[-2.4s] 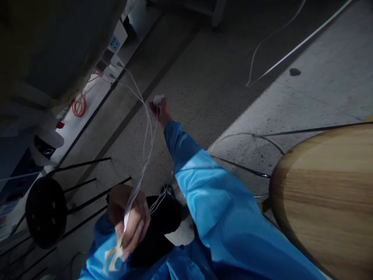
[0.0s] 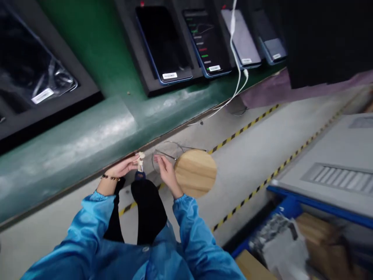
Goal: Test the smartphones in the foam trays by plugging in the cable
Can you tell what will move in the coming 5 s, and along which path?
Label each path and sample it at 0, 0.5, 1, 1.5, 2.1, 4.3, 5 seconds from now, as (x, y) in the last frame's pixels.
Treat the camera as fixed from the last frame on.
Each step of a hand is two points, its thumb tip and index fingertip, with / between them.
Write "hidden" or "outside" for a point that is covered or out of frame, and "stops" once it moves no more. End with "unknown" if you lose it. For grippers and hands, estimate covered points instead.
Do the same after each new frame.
white cable bundle with beige tape: (141, 162) (155, 168) (158, 169) (149, 158) (157, 150) (157, 151) (163, 149)
left hand: (143, 150)/(145, 150) (162, 173)/(150, 172) (170, 178)/(155, 173) (148, 156)/(146, 162) (159, 158)/(151, 156) (154, 152)/(154, 153) (162, 158)/(165, 157)
right hand: (158, 155)/(153, 156) (156, 178)/(151, 162) (154, 184)/(153, 176) (150, 153)/(147, 162) (158, 146)/(156, 149) unknown

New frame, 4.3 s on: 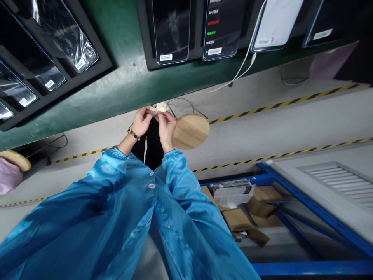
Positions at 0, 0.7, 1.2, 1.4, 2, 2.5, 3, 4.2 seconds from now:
left hand: (154, 111)/(155, 111) (159, 116)/(163, 115) (159, 118)/(160, 120) (158, 114)/(160, 115) (159, 115)/(160, 115) (158, 111)/(158, 112) (155, 103)/(153, 108) (151, 96)/(154, 97)

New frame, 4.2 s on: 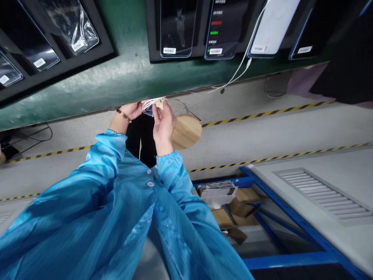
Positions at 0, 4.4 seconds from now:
left hand: (149, 91)/(152, 92) (136, 86)/(142, 90)
right hand: (165, 102)/(161, 102) (150, 92)/(147, 97)

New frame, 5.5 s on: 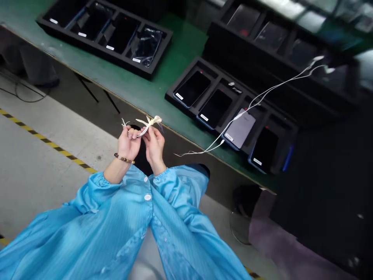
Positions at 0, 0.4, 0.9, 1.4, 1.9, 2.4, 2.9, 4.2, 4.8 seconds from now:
white cable bundle with beige tape: (145, 130) (129, 151) (148, 156) (155, 141) (156, 135) (159, 136) (154, 134) (154, 134) (164, 136)
left hand: (127, 126)/(128, 129) (110, 144)/(116, 148) (135, 211)/(144, 204) (148, 120)/(147, 125) (149, 113)/(147, 121) (150, 105)/(150, 117) (146, 102)/(152, 113) (156, 107)/(157, 114) (151, 105)/(153, 110)
right hand: (149, 126)/(147, 127) (139, 145)/(137, 144) (148, 133)/(142, 134) (146, 128)/(145, 127) (149, 122)/(147, 121) (160, 126)/(152, 130) (154, 134)/(153, 136) (141, 142)/(140, 144) (173, 149)/(162, 157)

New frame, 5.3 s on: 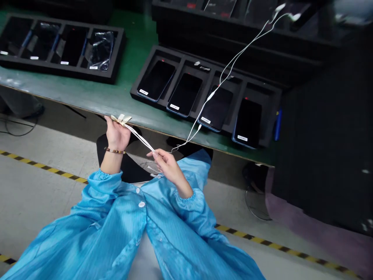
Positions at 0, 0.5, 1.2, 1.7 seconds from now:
white cable bundle with beige tape: (141, 138) (143, 139) (141, 141) (154, 148)
left hand: (104, 111)/(119, 112) (108, 110)/(122, 110) (116, 109)/(125, 116) (93, 122)/(113, 131)
right hand: (152, 152)/(146, 157) (152, 151)/(147, 155) (147, 154)/(146, 158) (179, 167)/(178, 171)

